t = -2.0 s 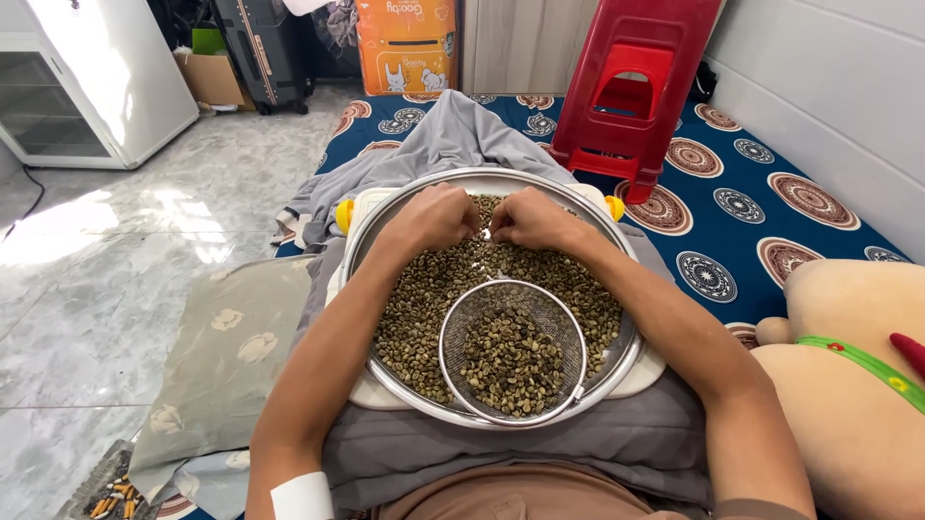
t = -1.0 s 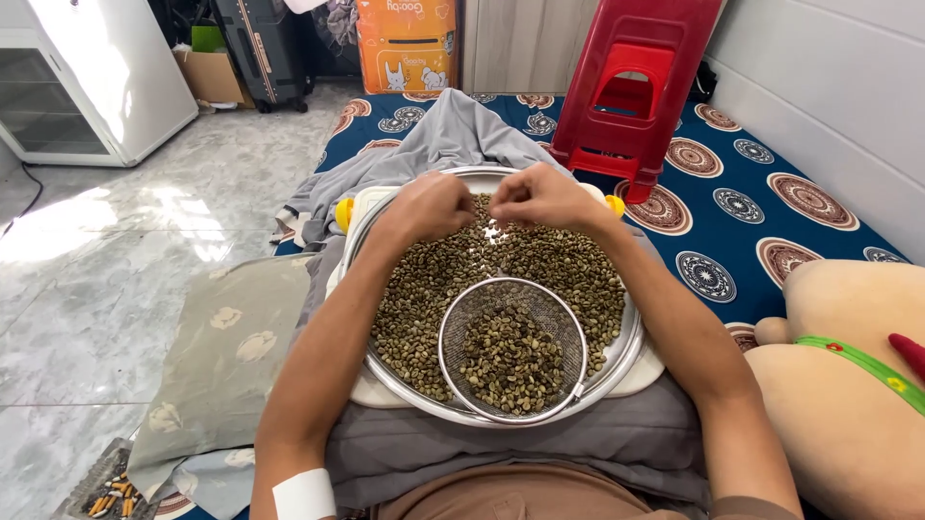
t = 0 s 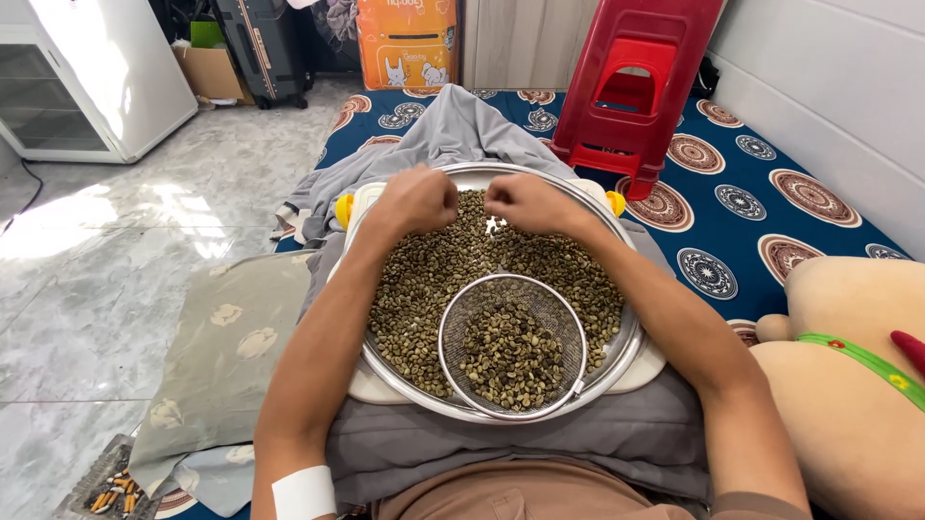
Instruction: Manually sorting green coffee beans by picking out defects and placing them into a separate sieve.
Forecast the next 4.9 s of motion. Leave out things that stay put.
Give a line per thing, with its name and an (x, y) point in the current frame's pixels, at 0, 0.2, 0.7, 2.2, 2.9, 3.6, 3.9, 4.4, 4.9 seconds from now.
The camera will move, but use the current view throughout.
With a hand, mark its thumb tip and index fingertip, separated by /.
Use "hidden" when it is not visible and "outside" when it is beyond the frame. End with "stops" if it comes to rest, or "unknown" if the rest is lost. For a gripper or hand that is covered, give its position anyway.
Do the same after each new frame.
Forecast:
left hand: (454, 216)/(451, 215) (479, 234)/(485, 232) (431, 226)/(430, 215) (490, 221)/(493, 221) (460, 238)/(459, 236) (491, 226)/(495, 231) (465, 247)/(468, 240) (461, 218)/(461, 221) (471, 215)/(467, 211)
right hand: (490, 212)/(493, 212) (509, 243)/(503, 243) (446, 246)/(452, 221) (480, 229)/(487, 223) (485, 225)/(489, 223) (482, 226)/(490, 225) (502, 250)/(501, 243) (475, 245)/(475, 241) (488, 217)/(495, 221)

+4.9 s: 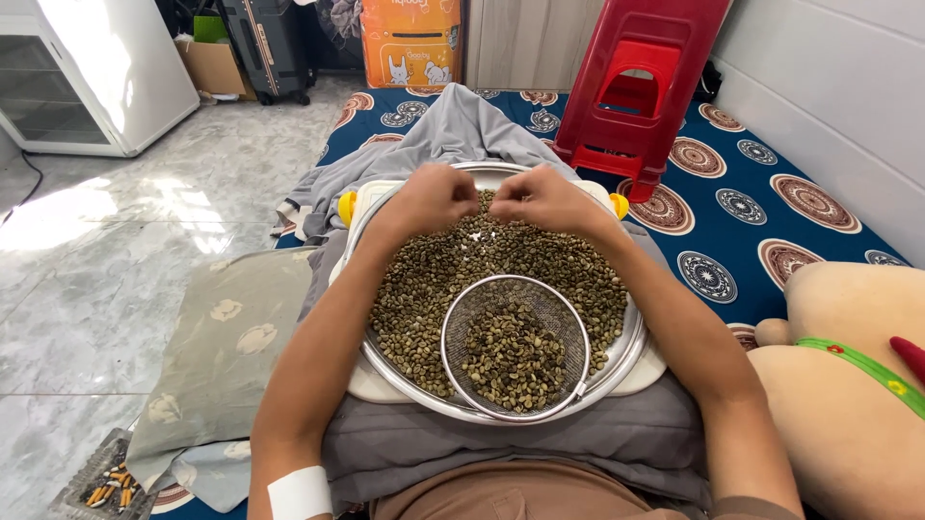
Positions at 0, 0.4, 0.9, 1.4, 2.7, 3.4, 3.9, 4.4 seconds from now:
left hand: (474, 211)/(470, 207) (463, 232)/(462, 229) (458, 224)/(454, 222) (462, 215)/(462, 216) (448, 240)/(459, 240) (456, 215)/(456, 217) (508, 292)/(524, 280) (456, 245)/(462, 249)
right hand: (492, 214)/(498, 218) (491, 229)/(494, 225) (487, 228)/(494, 223) (477, 225)/(477, 225) (483, 230)/(481, 236) (477, 218)/(483, 219) (547, 284)/(543, 273) (519, 270)/(509, 259)

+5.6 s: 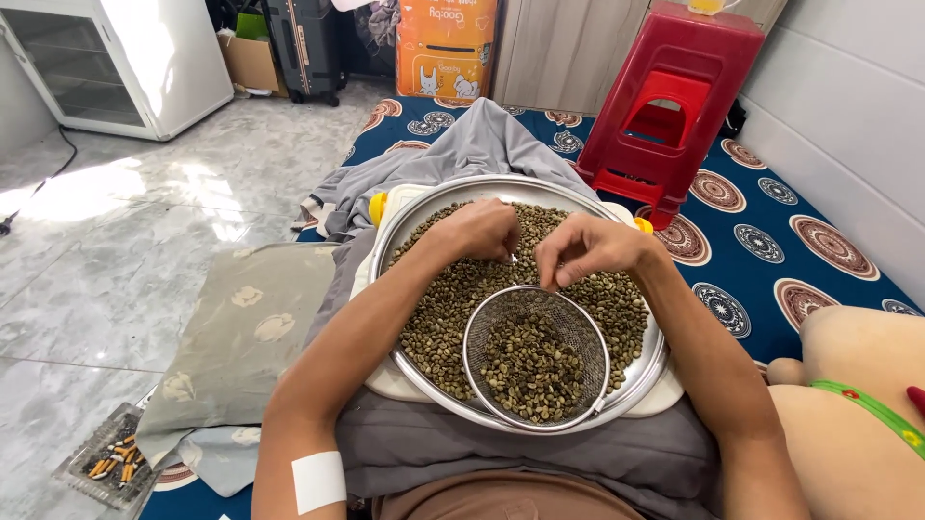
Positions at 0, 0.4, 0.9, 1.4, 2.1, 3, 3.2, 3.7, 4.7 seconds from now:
green coffee bean: hidden hidden (510, 253) (536, 300) hidden hidden hidden hidden hidden
left hand: (506, 261)/(513, 256) (491, 252)/(496, 245) (503, 259)/(502, 256) (495, 236)/(493, 235) (480, 231)/(480, 228) (488, 229)/(481, 228) (490, 235)/(489, 234) (595, 304)/(586, 301) (512, 242)/(516, 247)
right hand: (552, 287)/(541, 287) (523, 241)/(521, 241) (498, 258)/(514, 257) (540, 297)/(532, 303) (499, 259)/(503, 250) (523, 234)/(524, 229) (525, 236)/(526, 231) (609, 244)/(609, 236) (556, 240)/(556, 237)

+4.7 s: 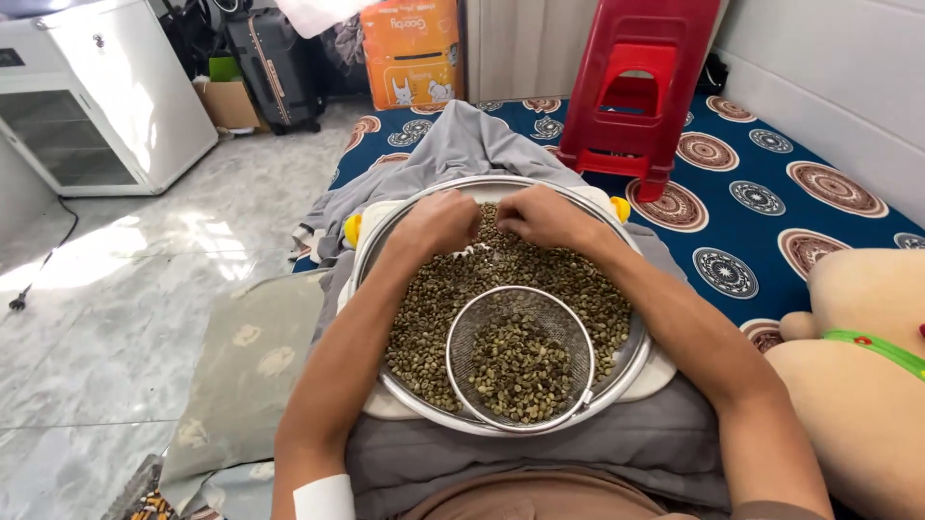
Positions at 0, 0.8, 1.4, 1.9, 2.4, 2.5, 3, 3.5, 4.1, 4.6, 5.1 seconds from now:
green coffee bean: (500, 222) (498, 285) hidden hidden hidden hidden hidden hidden hidden hidden hidden
left hand: (465, 237)/(472, 241) (477, 242)/(473, 246) (486, 268)/(491, 270) (446, 231)/(455, 230) (449, 235)/(456, 236) (445, 233)/(453, 233) (443, 252)/(444, 249) (446, 246)/(448, 248) (479, 267)/(478, 262) (496, 248)/(493, 240) (461, 228)/(466, 227)
right hand: (505, 227)/(506, 225) (499, 289)/(491, 289) (519, 220)/(507, 224) (522, 245)/(519, 243) (516, 232)/(520, 233) (516, 228)/(519, 230) (505, 224)/(503, 224) (506, 238)/(506, 235) (507, 233)/(506, 234) (509, 247)/(507, 240) (517, 222)/(515, 220)

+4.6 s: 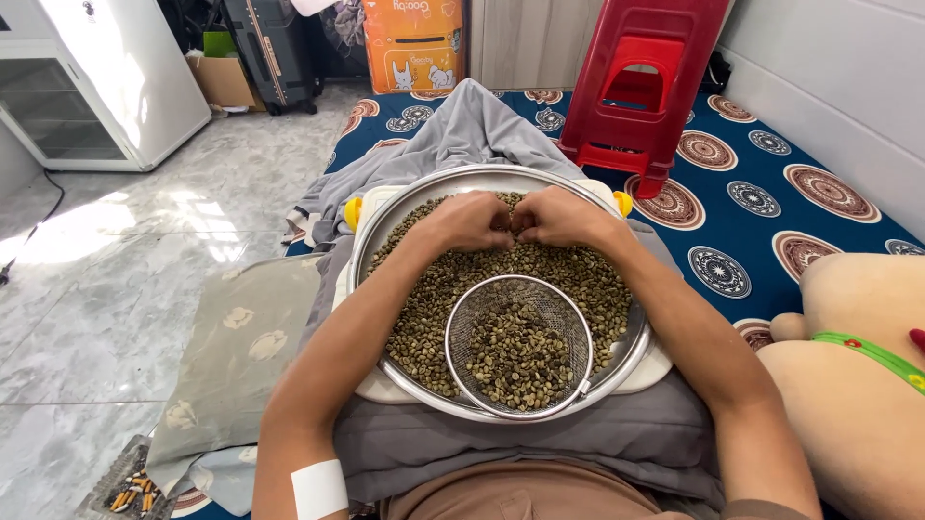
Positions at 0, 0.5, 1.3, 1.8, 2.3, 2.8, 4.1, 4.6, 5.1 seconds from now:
left hand: (510, 241)/(507, 233) (476, 219)/(481, 218) (496, 223)/(502, 229) (489, 225)/(494, 227) (492, 232)/(490, 232) (494, 232)/(497, 234) (485, 220)/(487, 221) (482, 229)/(479, 234) (487, 216)/(488, 219)
right hand: (523, 241)/(521, 234) (532, 217)/(530, 215) (531, 218)/(525, 216) (528, 225)/(524, 222) (527, 225)/(523, 224) (526, 224)/(524, 219) (503, 218)/(500, 216) (510, 213)/(510, 212) (518, 209)/(518, 207)

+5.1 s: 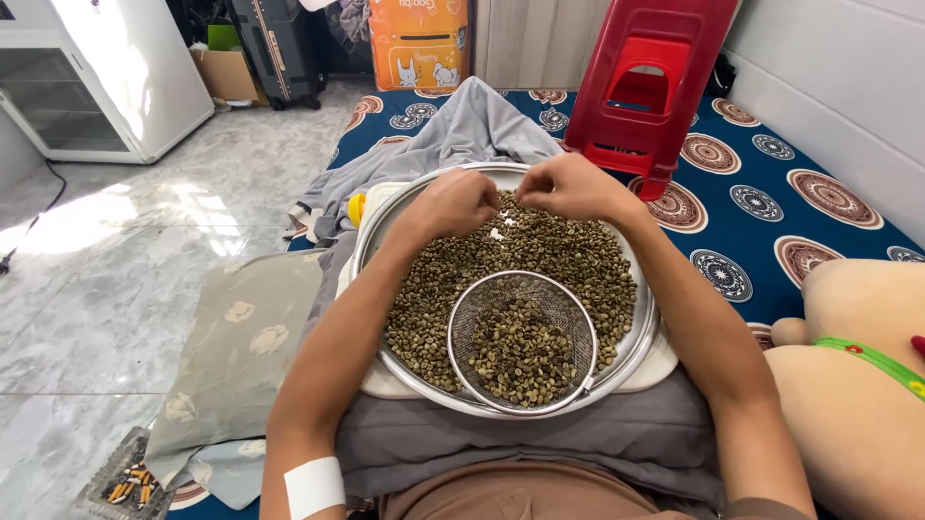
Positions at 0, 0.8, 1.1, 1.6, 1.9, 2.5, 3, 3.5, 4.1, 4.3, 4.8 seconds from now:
left hand: (492, 210)/(492, 214) (503, 213)/(507, 214) (510, 203)/(517, 204) (510, 198)/(516, 200) (485, 204)/(518, 118) (446, 138)/(460, 79) (475, 158)/(465, 156) (452, 143)/(443, 164) (500, 236)/(499, 226) (513, 246)/(520, 243) (517, 219)/(521, 221)
right hand: (523, 204)/(522, 202) (532, 219)/(530, 214) (532, 208)/(533, 206) (532, 186)/(523, 178) (519, 209)/(534, 145) (565, 176)/(540, 175) (535, 145)/(540, 169) (567, 147)/(571, 179) (595, 179)/(577, 175) (590, 228)/(582, 220) (572, 200)/(576, 206)

